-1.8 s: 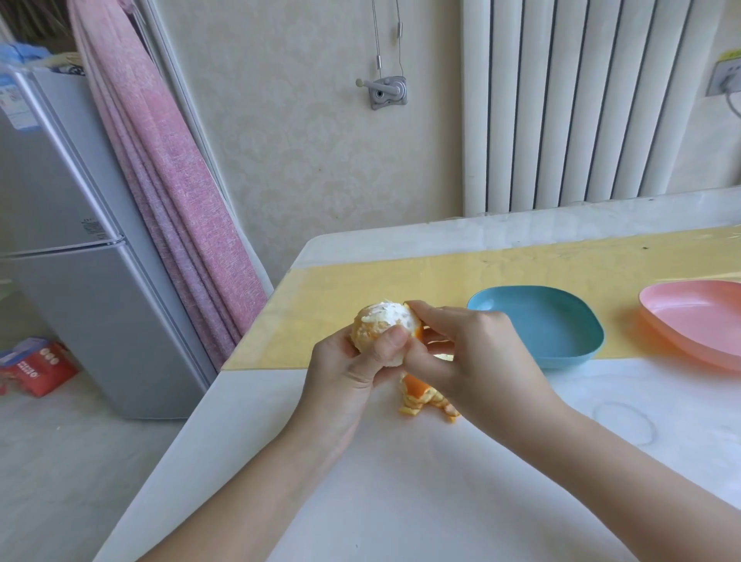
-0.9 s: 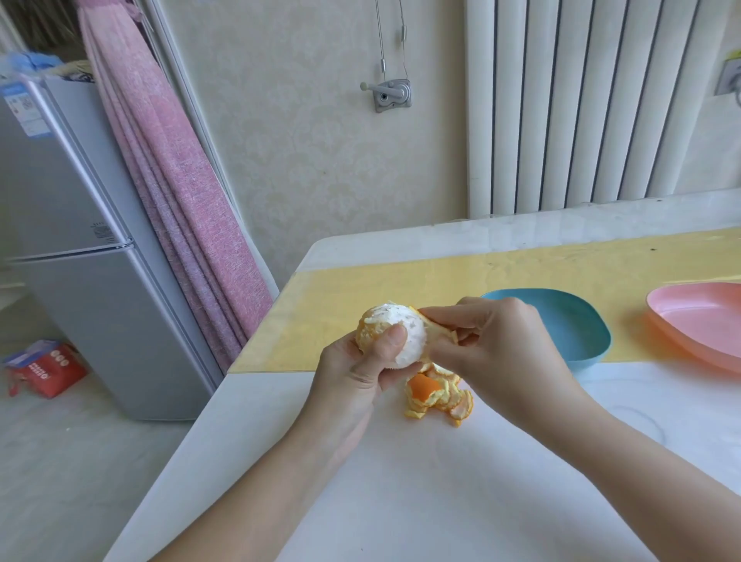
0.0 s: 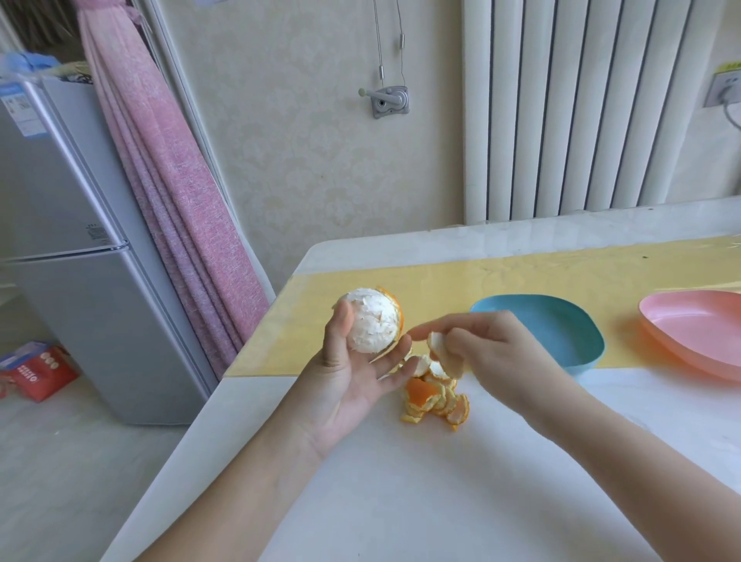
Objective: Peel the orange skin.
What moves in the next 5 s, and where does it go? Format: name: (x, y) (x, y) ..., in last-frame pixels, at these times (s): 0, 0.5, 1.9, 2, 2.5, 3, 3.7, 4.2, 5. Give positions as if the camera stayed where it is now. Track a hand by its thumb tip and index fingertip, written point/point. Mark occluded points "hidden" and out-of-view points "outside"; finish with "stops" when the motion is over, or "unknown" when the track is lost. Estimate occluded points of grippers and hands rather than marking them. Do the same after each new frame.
orange: (370, 320) (404, 334) (409, 340) (410, 340) (419, 332) (407, 330) (397, 340) (394, 346) (411, 342)
left hand: (356, 308)/(394, 299) (420, 357)/(409, 319) (426, 345)/(432, 334) (426, 346)/(432, 329) (438, 357)/(437, 321) (402, 336)/(422, 319) (418, 356)/(416, 310) (425, 409)/(422, 325) (444, 381)/(432, 314)
right hand: (451, 342)/(408, 346) (416, 332)/(406, 318) (433, 326)/(421, 323) (438, 321)/(424, 316) (450, 345)/(409, 316) (445, 318)/(430, 320) (426, 339)/(418, 331) (430, 347)/(416, 348) (430, 334)/(425, 332)

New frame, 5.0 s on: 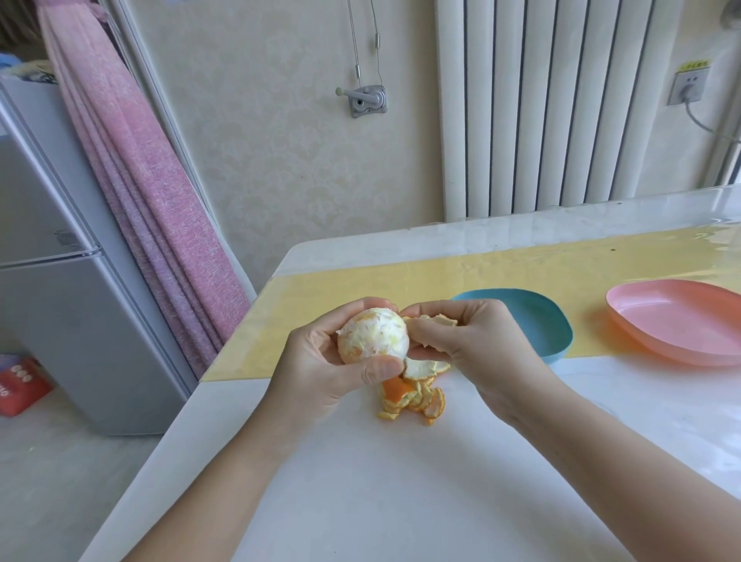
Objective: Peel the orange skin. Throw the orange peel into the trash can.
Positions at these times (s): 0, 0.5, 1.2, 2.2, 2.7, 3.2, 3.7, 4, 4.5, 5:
orange: (373, 337) (361, 328) (351, 322) (314, 324) (414, 308) (504, 315) (509, 301) stops
pile of orange peel: (413, 392) (413, 392) (405, 390) (394, 389) (463, 445) (471, 436) (471, 436) (457, 451) (487, 474) (506, 460)
left hand: (413, 375)/(402, 310) (386, 352)/(358, 305) (370, 352)/(345, 303) (339, 333)/(309, 309) (429, 332)/(415, 284) (484, 327)/(513, 291) (377, 393)/(383, 381) (361, 446)/(373, 428) (349, 505)/(365, 473) (353, 506)/(367, 473)
right hand: (403, 330)/(397, 328) (410, 345)/(399, 348) (405, 360)/(386, 350) (366, 387)/(362, 364) (451, 433)/(431, 396) (535, 400)/(508, 373) (456, 379)/(444, 345) (415, 479)/(399, 423) (447, 515)/(447, 465) (499, 505)/(491, 482)

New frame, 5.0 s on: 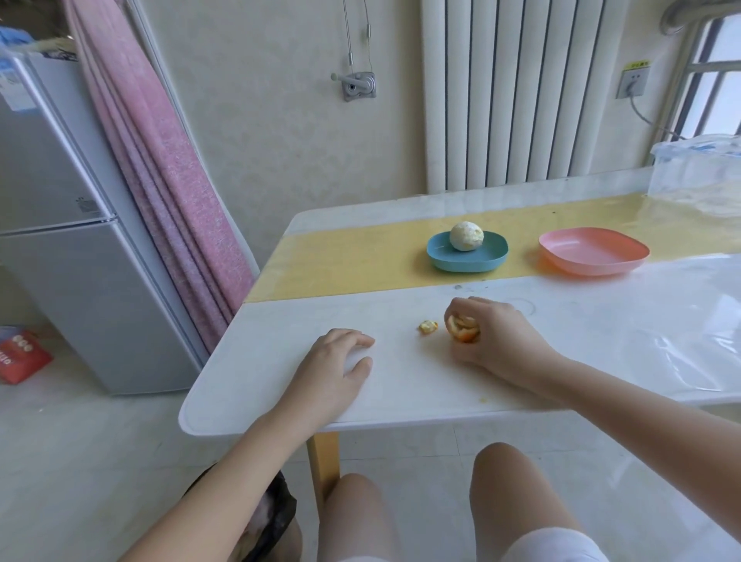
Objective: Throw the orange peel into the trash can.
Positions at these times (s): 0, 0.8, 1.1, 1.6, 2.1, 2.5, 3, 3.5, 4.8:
pile of orange peel: (462, 328) (529, 318) (512, 335) (541, 302) (533, 312) (545, 306) (566, 299) (556, 280) (560, 296)
small orange peel scraps: (428, 327) (428, 327) (471, 337) (469, 344) (455, 341) (451, 337) (476, 329) (449, 308) (477, 325)
left hand: (367, 354)/(374, 338) (450, 323)/(456, 313) (499, 366)/(490, 335) (484, 347)/(480, 343) (464, 333)/(447, 325) (462, 315)/(448, 333) (513, 356)/(498, 346) (474, 311)/(465, 321) (495, 332)/(480, 337)
right hand: (455, 345)/(451, 331) (515, 336)/(525, 331) (505, 357)/(508, 342) (536, 332)/(534, 315) (528, 337)/(534, 323) (535, 337)/(545, 319) (534, 326)/(554, 302) (522, 306)/(539, 282) (528, 322)/(544, 299)

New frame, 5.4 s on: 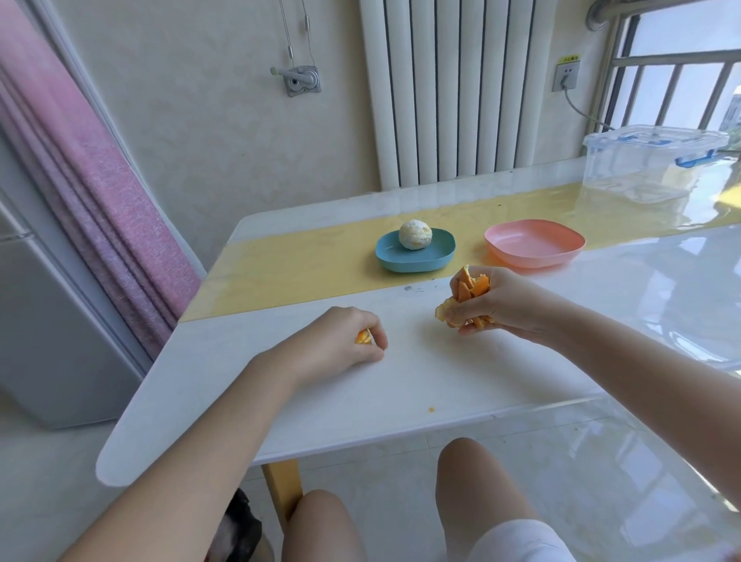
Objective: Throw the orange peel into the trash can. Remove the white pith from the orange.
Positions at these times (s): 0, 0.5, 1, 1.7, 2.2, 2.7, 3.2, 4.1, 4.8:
pile of orange peel: (468, 294) (464, 291) (212, 318) (130, 469) (162, 529) outside outside outside hidden
small orange peel scraps: (364, 337) (358, 337) (53, 363) (45, 558) (80, 554) (132, 558) (114, 545) hidden hidden
left hand: (383, 349)/(384, 349) (375, 346)/(371, 350) (103, 352)/(98, 369) (60, 542)/outside (83, 545)/(78, 542) (107, 545)/(123, 551) (98, 547)/(105, 545) (128, 379)/(134, 372) (443, 415)/(440, 408)
right hand: (442, 323)/(457, 299) (435, 321)/(447, 297) (176, 368)/(182, 337) (98, 468)/(102, 470) unknown

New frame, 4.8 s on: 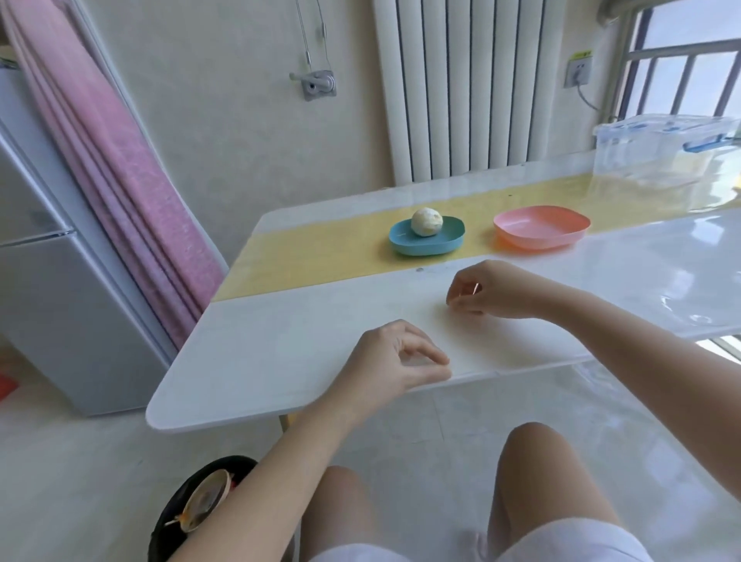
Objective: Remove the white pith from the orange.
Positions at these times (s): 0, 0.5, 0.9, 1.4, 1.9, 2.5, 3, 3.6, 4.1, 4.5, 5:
orange: (426, 221) (426, 221) (426, 221) (423, 222) (404, 215) (379, 238) (367, 241) (354, 237) (356, 239) (358, 247) (362, 237)
left hand: (451, 372)/(448, 365) (441, 364)/(428, 359) (390, 260)/(386, 254) (367, 263)/(368, 256) (368, 225)/(381, 247) (387, 261)/(385, 225) (378, 261)/(369, 220) (379, 254)/(356, 215) (369, 256)/(361, 220) (374, 265)/(363, 222) (377, 253)/(365, 226)
right hand: (453, 303)/(449, 305) (460, 296)/(445, 292) (445, 213)/(452, 228) (416, 241)/(424, 208) (404, 239)/(393, 189) (408, 224)/(390, 202) (384, 226)/(382, 223) (362, 230)/(365, 220) (367, 235)/(365, 227) (372, 248)/(375, 242) (379, 235)/(380, 234)

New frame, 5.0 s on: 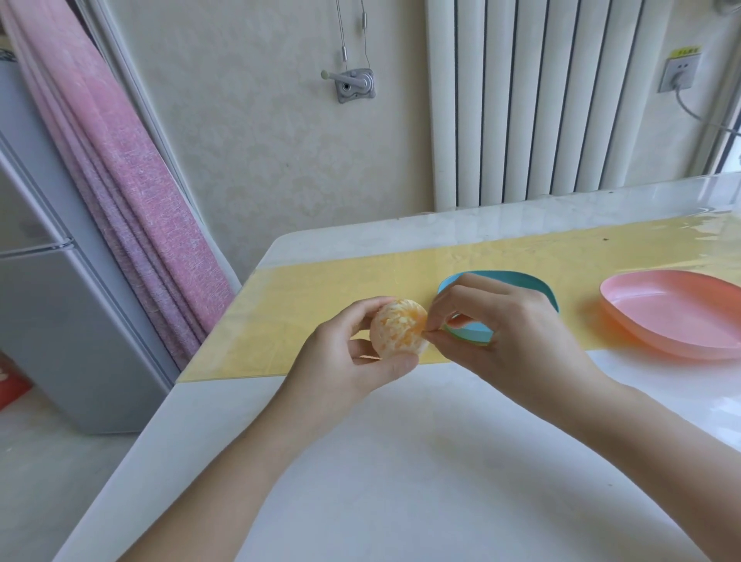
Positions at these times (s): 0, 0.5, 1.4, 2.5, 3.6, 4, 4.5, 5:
left hand: (425, 366)/(406, 306) (423, 365)/(400, 318) (402, 321)/(408, 327) (401, 332)/(407, 300) (406, 358)/(401, 285) (405, 356)/(404, 285) (425, 360)/(395, 291) (430, 362)/(411, 288)
right hand: (430, 333)/(432, 332) (423, 323)/(417, 323) (428, 339)/(423, 335) (409, 345)/(405, 298) (417, 335)/(421, 325) (417, 340)/(423, 337) (421, 323)/(416, 300) (439, 316)/(438, 314)

